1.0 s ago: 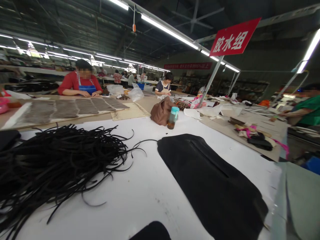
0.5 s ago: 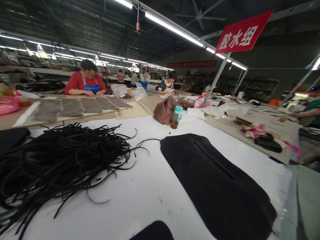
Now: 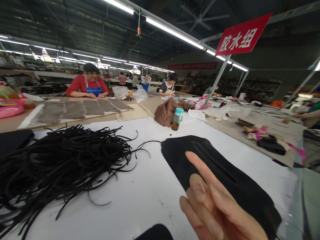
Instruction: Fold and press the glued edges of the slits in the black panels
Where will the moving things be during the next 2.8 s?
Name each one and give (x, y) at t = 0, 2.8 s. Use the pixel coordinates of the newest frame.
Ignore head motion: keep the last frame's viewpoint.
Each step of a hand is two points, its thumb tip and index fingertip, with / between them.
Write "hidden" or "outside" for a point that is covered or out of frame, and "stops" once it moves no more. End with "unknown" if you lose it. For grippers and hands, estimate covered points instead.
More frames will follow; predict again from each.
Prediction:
left hand: (174, 117)/(183, 124) (162, 142)/(194, 164)

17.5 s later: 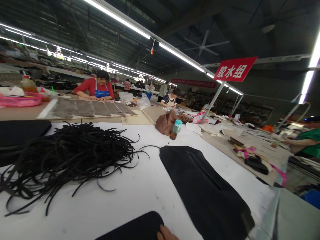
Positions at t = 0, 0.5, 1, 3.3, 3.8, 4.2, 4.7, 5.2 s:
black panel with slit: (138, 229) (138, 229) (138, 229) (138, 229) (138, 229) (138, 229) outside outside

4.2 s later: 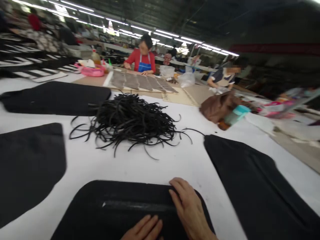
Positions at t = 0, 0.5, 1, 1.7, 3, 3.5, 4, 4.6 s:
black panel with slit: (130, 217) (119, 238) (126, 220) outside outside outside outside outside
right hand: (173, 191)/(168, 182) (154, 189)/(153, 190) (154, 190)/(154, 193) (163, 187)/(156, 183) (177, 214)/(167, 202) (175, 228)/(166, 217) (181, 205)/(176, 192) (185, 198)/(183, 200)

